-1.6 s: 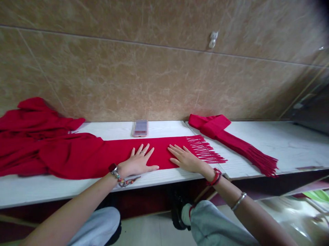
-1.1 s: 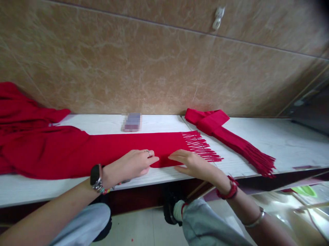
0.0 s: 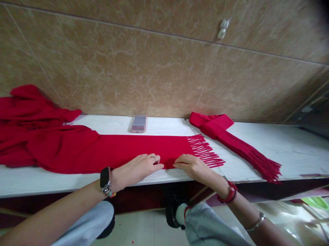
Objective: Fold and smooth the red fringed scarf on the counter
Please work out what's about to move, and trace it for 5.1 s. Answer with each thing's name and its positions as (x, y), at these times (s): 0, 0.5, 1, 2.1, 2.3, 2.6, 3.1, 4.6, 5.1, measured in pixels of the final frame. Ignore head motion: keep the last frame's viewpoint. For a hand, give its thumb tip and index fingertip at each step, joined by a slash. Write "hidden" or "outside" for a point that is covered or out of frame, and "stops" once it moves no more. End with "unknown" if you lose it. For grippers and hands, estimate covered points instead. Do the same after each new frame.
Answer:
left hand: (153, 166)/(161, 168) (165, 175)/(168, 170) (164, 176)/(169, 170) (160, 171)/(168, 169) (161, 172)/(167, 168) (166, 170)/(168, 165) (167, 162)/(170, 163) (177, 172)/(178, 168) (176, 180)/(181, 166)
right hand: (180, 166)/(173, 168) (177, 161)/(170, 161) (175, 153)/(165, 152) (166, 158)/(161, 148) (179, 165)/(171, 154) (183, 169)/(175, 161) (181, 161)/(179, 165) (192, 157)/(187, 158) (187, 152)/(177, 154)

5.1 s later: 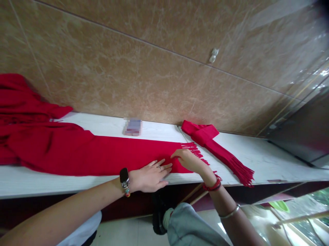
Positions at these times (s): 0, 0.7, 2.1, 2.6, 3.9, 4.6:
long red fringed scarf: (113, 154) (111, 154) (111, 151) (108, 151) (97, 147) (99, 148)
left hand: (168, 182)/(173, 169) (167, 184)/(174, 170) (150, 158)/(149, 147) (148, 159)/(147, 147) (108, 164)/(116, 151) (85, 167)/(101, 165)
right hand: (179, 157)/(169, 158) (170, 153)/(159, 154) (168, 155)/(165, 147) (163, 164)/(160, 153) (128, 161)/(123, 154) (117, 171)/(109, 168)

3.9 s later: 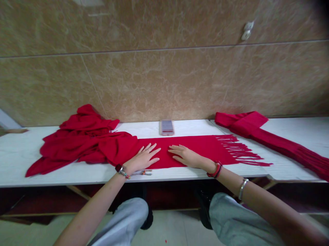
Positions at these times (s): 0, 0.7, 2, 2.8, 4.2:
left hand: (158, 160)/(160, 149) (144, 162)/(153, 160) (148, 162)/(152, 164) (153, 167)/(156, 167) (153, 163)/(155, 165)
right hand: (173, 157)/(167, 151) (168, 164)/(160, 163) (167, 164)/(165, 163) (167, 167)/(165, 169) (166, 162)/(163, 166)

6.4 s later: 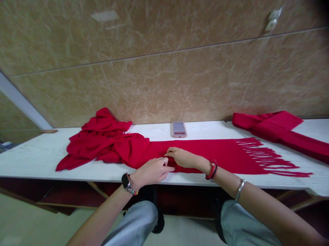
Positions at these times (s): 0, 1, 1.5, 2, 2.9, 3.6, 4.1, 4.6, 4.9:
left hand: (167, 172)/(174, 171) (172, 172)/(173, 163) (168, 166)/(177, 167) (175, 164)/(176, 164) (180, 166)/(183, 169) (182, 173)/(191, 173) (187, 175)/(196, 175) (187, 177)/(196, 174) (188, 177)/(195, 173)
right hand: (174, 157)/(165, 157) (184, 173)/(176, 165) (187, 171)/(179, 168) (190, 168)/(184, 162) (199, 167)/(198, 170) (205, 171)/(197, 172) (199, 164)/(191, 165) (196, 157)/(184, 157) (193, 157)/(181, 162)

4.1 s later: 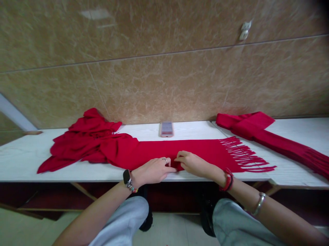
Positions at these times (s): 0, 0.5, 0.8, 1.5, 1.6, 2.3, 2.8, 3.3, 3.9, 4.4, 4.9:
long red fringed scarf: (148, 152) (148, 151) (147, 152) (148, 150) (148, 150) (146, 148) (151, 161) (154, 159) (156, 158) (153, 160) (150, 149)
left hand: (168, 172)/(177, 172) (168, 174)/(177, 171) (169, 174)/(176, 171) (166, 166)/(174, 167) (166, 166)/(174, 167) (172, 152)/(171, 143) unknown
right hand: (180, 162)/(174, 163) (179, 155)/(168, 156) (175, 156)/(165, 160) (167, 153)/(163, 148) (173, 151)/(168, 146) (183, 154)/(178, 146) (194, 148)/(191, 140) (187, 150)/(184, 142) (189, 145)/(189, 136) (191, 156)/(188, 147) (186, 150)/(185, 141)

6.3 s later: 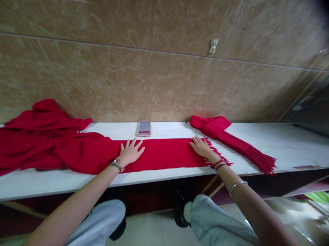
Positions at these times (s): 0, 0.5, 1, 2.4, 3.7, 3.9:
long red fringed scarf: (129, 163) (124, 152) (124, 151) (124, 153) (129, 154) (129, 154)
left hand: (144, 148)/(142, 141) (150, 163)/(153, 152) (144, 167)/(152, 165) (148, 168)/(155, 169) (171, 168)/(172, 165) (171, 164)/(172, 165)
right hand: (189, 144)/(190, 138) (167, 165)/(163, 154) (161, 168)/(156, 164) (165, 167)/(157, 170) (186, 159)/(182, 161) (188, 158)/(184, 162)

